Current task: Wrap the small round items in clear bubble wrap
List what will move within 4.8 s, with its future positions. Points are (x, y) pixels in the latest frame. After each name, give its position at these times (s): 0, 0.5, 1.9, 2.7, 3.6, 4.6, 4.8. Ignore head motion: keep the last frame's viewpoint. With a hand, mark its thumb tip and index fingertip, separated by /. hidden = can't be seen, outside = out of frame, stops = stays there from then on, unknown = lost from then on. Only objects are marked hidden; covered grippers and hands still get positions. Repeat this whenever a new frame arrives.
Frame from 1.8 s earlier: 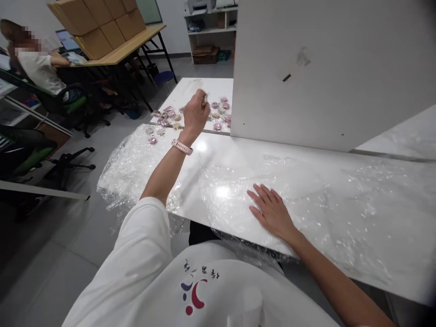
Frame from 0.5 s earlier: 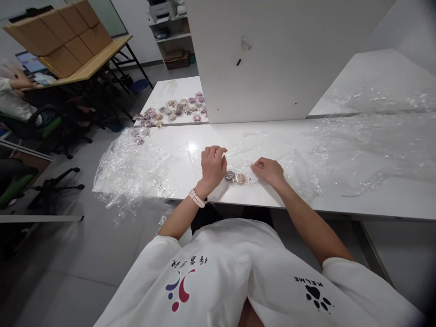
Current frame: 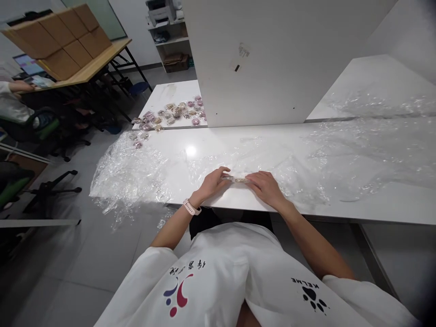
clear bubble wrap sheet: (249, 171) (246, 177) (250, 180) (247, 177) (239, 187) hidden hidden
pair of grey and gold round items: (236, 181) (235, 182) (237, 180) (232, 168) (236, 183) hidden hidden
left hand: (229, 179)/(231, 172) (225, 192)/(230, 184) (230, 174)/(219, 164) (239, 172)/(230, 163) (239, 177)/(237, 180) (212, 177)/(215, 177) (212, 178)/(215, 178)
right hand: (247, 183)/(244, 182) (246, 190)/(242, 179) (241, 184)/(239, 177) (253, 185)/(244, 183) (250, 202)/(235, 192) unknown

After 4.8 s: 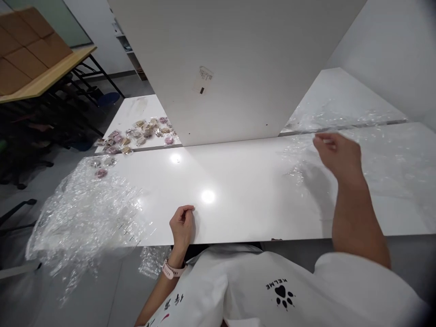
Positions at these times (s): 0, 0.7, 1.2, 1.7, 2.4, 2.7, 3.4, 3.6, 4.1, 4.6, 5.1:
clear bubble wrap sheet: (317, 159) (247, 206) (234, 208) (243, 203) (227, 205) (227, 205) (227, 205) (227, 205) (229, 203) (223, 188) (226, 189)
pair of pink round items: hidden hidden hidden hidden hidden hidden (163, 160) (216, 207) (225, 217) (220, 191) (225, 192)
left hand: (189, 211)/(193, 209) (234, 240)/(236, 230) (204, 242)/(202, 235) (207, 246)/(204, 221) (176, 145)/(170, 127) unknown
right hand: (314, 142)/(313, 140) (255, 211)/(249, 207) (246, 186)/(246, 183) (273, 144)/(275, 148) (203, 213)/(196, 201) (203, 213)/(196, 201) (201, 199)/(196, 190) (233, 188)/(227, 181) (250, 247)/(242, 239) (235, 187)/(238, 190) (228, 201)/(224, 190)

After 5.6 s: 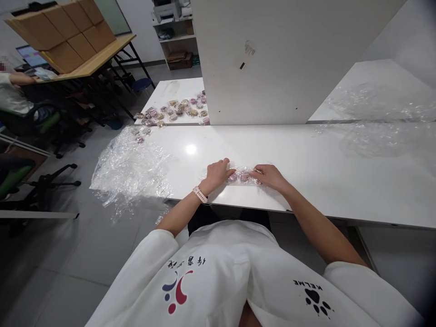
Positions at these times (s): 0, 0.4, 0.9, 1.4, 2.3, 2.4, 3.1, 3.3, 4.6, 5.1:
clear bubble wrap sheet: (243, 175) (239, 178) (246, 175) (251, 179) (312, 120) (317, 115) stops
pair of pink round items: (239, 176) (236, 176) (240, 171) (249, 178) (312, 120) (317, 115) stops
clear bubble wrap sheet: hidden hidden hidden hidden hidden hidden (273, 177) (249, 178) hidden (253, 180)
left hand: (233, 171)/(230, 166) (221, 179)/(225, 170) (251, 169)/(245, 168) (250, 174)/(249, 174) (222, 184)/(224, 178) (222, 184)/(224, 177) (242, 177)/(239, 174) (228, 160)/(224, 163) unknown
right hand: (250, 174)/(255, 179) (246, 181)/(247, 176) (248, 178)/(250, 174) (271, 177)/(259, 178) unknown

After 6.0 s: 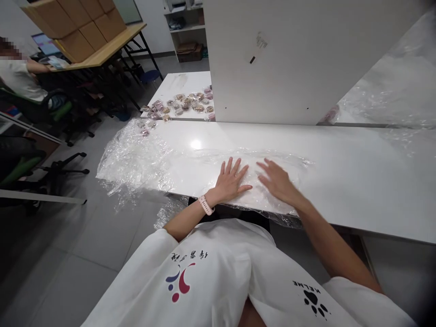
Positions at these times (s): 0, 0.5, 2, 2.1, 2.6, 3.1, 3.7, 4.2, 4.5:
clear bubble wrap sheet: (249, 180) (240, 173) (240, 173) (240, 173) (247, 174) (248, 165) (251, 174) stops
pair of pink and gold round items: hidden (208, 113) (255, 176) (256, 180) (253, 180) (254, 174) (253, 176) (250, 176) (248, 172)
left hand: (252, 188)/(249, 168) (206, 122)/(207, 105) (252, 181)/(258, 173) (257, 187)/(259, 176) (227, 196)/(227, 198) (248, 170)/(255, 167) (253, 177)/(248, 171) (232, 179)/(236, 179) (237, 163)/(234, 164)
right hand: (264, 174)/(261, 162) (245, 163)/(243, 155) (260, 152)/(256, 147) (272, 152)/(267, 150) (281, 211)/(273, 209) (273, 167)/(274, 169) (264, 176)/(263, 182) (266, 186)/(261, 180) (264, 170)/(265, 173)

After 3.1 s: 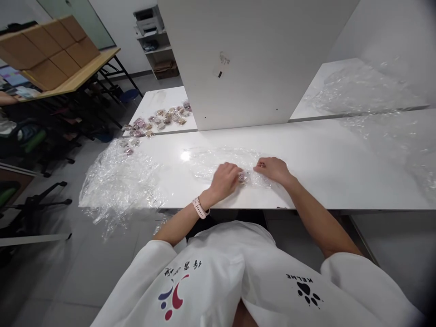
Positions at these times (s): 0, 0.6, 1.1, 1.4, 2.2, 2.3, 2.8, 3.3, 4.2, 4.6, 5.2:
clear bubble wrap sheet: (235, 169) (239, 177) (235, 178) (236, 176) (238, 171) (241, 170) (238, 161) (294, 161) (297, 118) stops
pair of pink and gold round items: (242, 176) (241, 178) (238, 178) (236, 176) (235, 166) (240, 165) (241, 160) (289, 161) hidden hidden hidden
clear bubble wrap sheet: (399, 145) (399, 145) (399, 145) (399, 145) (399, 145) (399, 145) (399, 145) (399, 145) (415, 151) (337, 163) (207, 188)
left hand: (234, 174)/(240, 169) (240, 179)/(235, 174) (222, 185)/(226, 184) (224, 168)/(221, 170) (230, 166)/(236, 164) (233, 163)/(240, 162) (241, 167)/(239, 159) (225, 188)/(223, 177) (212, 189)/(211, 179) (216, 188)/(214, 183) (199, 172)/(216, 168)
right hand: (257, 167)/(259, 168) (251, 177)/(251, 182) (254, 186)/(248, 181) (250, 171)/(251, 173) (242, 186)/(241, 171) (242, 187)/(243, 169) (265, 176)/(248, 171) (284, 162)/(283, 162) (370, 158)/(415, 149) (300, 175)/(301, 176) (234, 190)/(231, 188)

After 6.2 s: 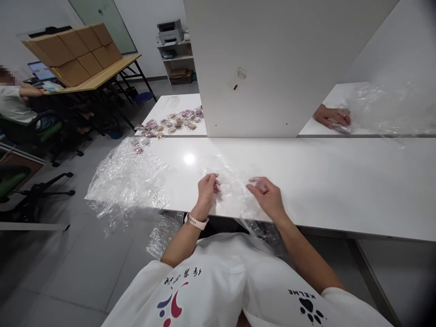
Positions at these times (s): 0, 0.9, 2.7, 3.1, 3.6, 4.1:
pair of gold round items: hidden hidden (165, 126) (241, 184) (239, 192) (239, 192)
left hand: (218, 172)/(218, 176) (207, 202)/(208, 207) (172, 133)/(172, 129) (240, 188)/(246, 184) (213, 217)/(220, 207) (212, 202)/(214, 205)
right hand: (249, 185)/(251, 182) (254, 184)/(250, 178) (240, 169)/(237, 163) (245, 167)/(241, 162) (246, 235)/(248, 216) (273, 219)/(267, 219)

